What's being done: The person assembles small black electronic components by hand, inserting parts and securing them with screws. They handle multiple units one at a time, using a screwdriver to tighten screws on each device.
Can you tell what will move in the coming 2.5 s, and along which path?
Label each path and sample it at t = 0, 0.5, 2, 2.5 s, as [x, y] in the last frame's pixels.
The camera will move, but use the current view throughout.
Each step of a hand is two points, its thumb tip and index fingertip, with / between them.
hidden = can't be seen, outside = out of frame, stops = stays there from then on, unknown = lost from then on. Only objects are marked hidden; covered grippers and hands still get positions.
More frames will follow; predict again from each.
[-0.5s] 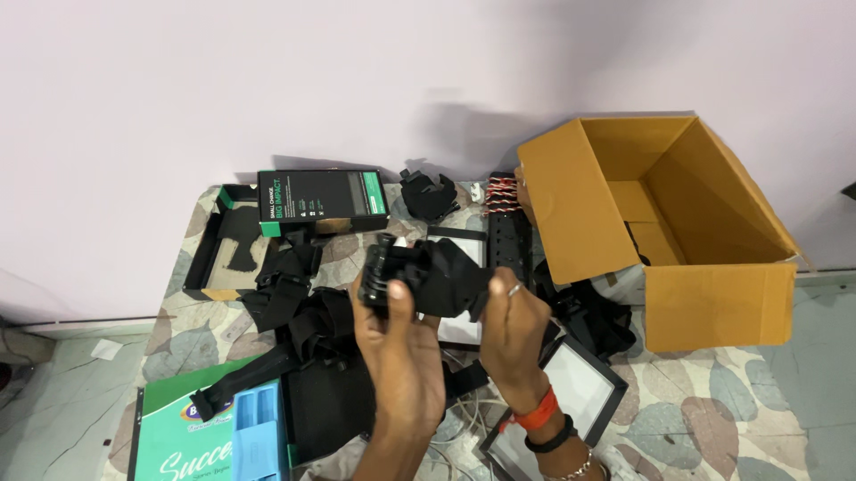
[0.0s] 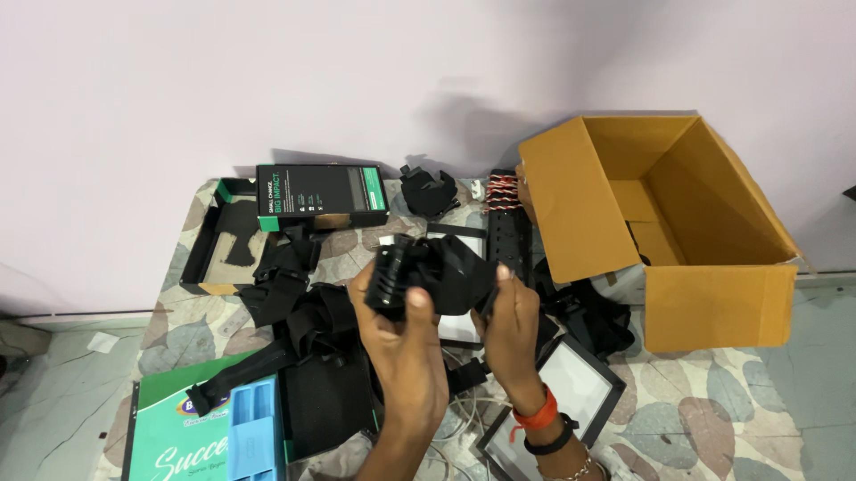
black camera mount with strap: [431, 277] [428, 275] [445, 276] [456, 280]
left hand: [416, 290]/[397, 264] [416, 282]/[392, 260] [463, 298]/[444, 280] [480, 319]/[461, 288]
right hand: [502, 263]/[488, 309] [491, 270]/[473, 303] [476, 295]/[472, 247] [497, 280]/[490, 249]

